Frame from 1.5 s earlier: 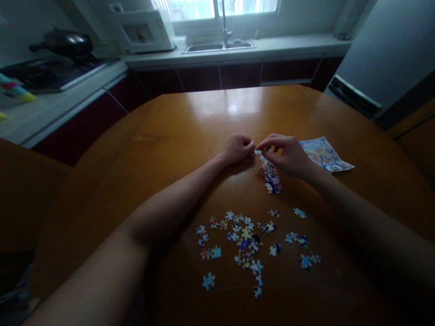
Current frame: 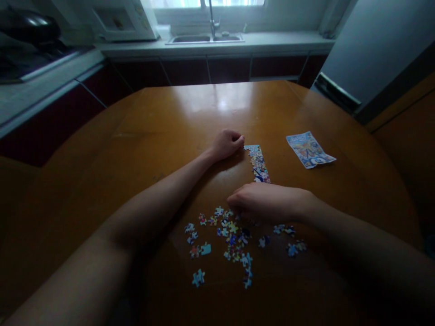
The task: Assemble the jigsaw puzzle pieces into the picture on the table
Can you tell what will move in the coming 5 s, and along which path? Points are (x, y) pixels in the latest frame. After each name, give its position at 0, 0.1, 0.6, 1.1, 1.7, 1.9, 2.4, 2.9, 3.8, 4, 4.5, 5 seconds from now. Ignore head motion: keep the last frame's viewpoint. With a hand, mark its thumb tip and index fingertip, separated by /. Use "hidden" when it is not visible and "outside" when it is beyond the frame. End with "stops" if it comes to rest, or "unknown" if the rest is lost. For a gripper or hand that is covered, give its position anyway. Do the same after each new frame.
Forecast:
pale blue patterned jigsaw piece: hidden (238, 200) (249, 145) stops
left hand: (243, 138)/(240, 149) (243, 137)/(240, 148) (249, 141)/(249, 142) (248, 147)/(248, 147) (247, 147)/(245, 149) (247, 147)/(245, 150) (246, 146)/(245, 148) (247, 150)/(247, 148) (246, 148)/(248, 143) (247, 147)/(249, 142) (245, 146)/(247, 144) (248, 148)/(249, 144)
right hand: (247, 213)/(245, 219) (247, 198)/(246, 203) (253, 146)/(252, 146) (254, 142)/(253, 137) (256, 144)/(252, 144) (256, 144)/(252, 145) (256, 144)/(251, 145) (255, 151)/(243, 151) (255, 151)/(243, 153) (256, 150)/(244, 150) (256, 152)/(244, 153) (256, 151)/(246, 154)

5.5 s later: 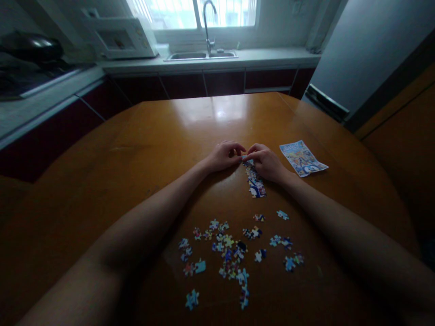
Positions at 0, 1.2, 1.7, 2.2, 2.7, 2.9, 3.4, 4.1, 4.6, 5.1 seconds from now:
light blue jigsaw piece: (192, 298) (192, 298) (192, 298) (192, 298) (188, 292) (186, 289) (245, 154) (247, 158) (242, 161) (241, 162)
left hand: (244, 158)/(245, 155) (244, 158)/(247, 154) (245, 157)/(247, 155) (244, 153)/(247, 153) (243, 153)/(246, 153) (243, 153)/(246, 152) (242, 152)/(245, 153) (246, 157)/(243, 160) (243, 152)/(242, 158) (238, 138)/(241, 150)
right hand: (253, 161)/(241, 163) (253, 161)/(245, 165) (235, 174)/(227, 175) (195, 298)/(199, 295) (193, 325)/(196, 314) (199, 288)/(193, 297) (248, 156)/(248, 155) (247, 158)/(246, 152) (247, 161)/(244, 161) (246, 165)/(242, 168)

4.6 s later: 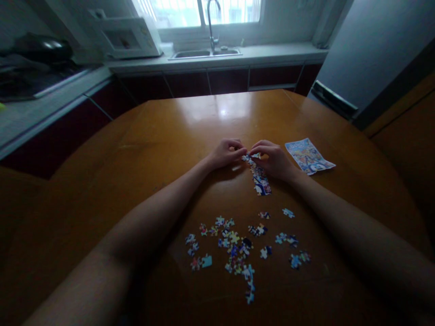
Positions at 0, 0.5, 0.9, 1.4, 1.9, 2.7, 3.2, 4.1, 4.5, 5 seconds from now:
left hand: (248, 149)/(246, 156) (242, 135)/(246, 147) (244, 148)/(247, 150) (250, 157)/(252, 151) (249, 157)/(250, 152) (251, 158)/(252, 153) (249, 153)/(251, 152) (250, 159)/(252, 153) (249, 154)/(252, 152) (246, 151)/(250, 150)
right hand: (251, 158)/(249, 159) (250, 162)/(247, 165) (254, 158)/(248, 160) (262, 151)/(255, 156) (256, 161)/(248, 167) (261, 154)/(253, 158) (263, 152)/(255, 155) stops

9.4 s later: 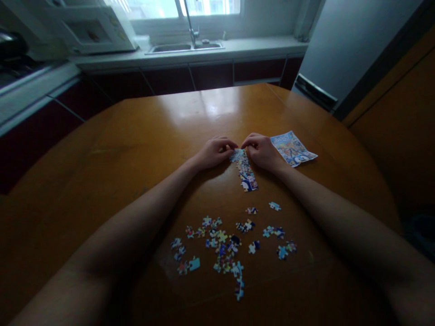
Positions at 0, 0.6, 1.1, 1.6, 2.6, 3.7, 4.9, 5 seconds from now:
pink multicolored jigsaw piece: (190, 232) (190, 232) (190, 232) (190, 232) (190, 232) (193, 237) (234, 159) (234, 161)
right hand: (249, 147)/(242, 151) (249, 147)/(241, 152) (249, 148)/(241, 152) (249, 148)/(241, 152) (248, 149)/(242, 153) (195, 240)/(193, 237) (237, 158)/(233, 158) (236, 159)/(233, 159)

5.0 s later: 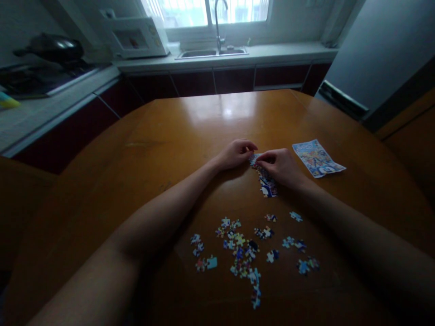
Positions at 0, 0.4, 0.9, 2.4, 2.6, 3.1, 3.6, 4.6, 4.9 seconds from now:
left hand: (252, 153)/(257, 152) (251, 153)/(257, 153) (252, 153)/(257, 153) (252, 153)/(257, 153) (253, 154)/(257, 154) (256, 164)/(260, 154) stops
right hand: (257, 162)/(254, 162) (256, 165)/(252, 165) (260, 161)/(254, 161) (265, 160)/(255, 167) (264, 161)/(255, 168) stops

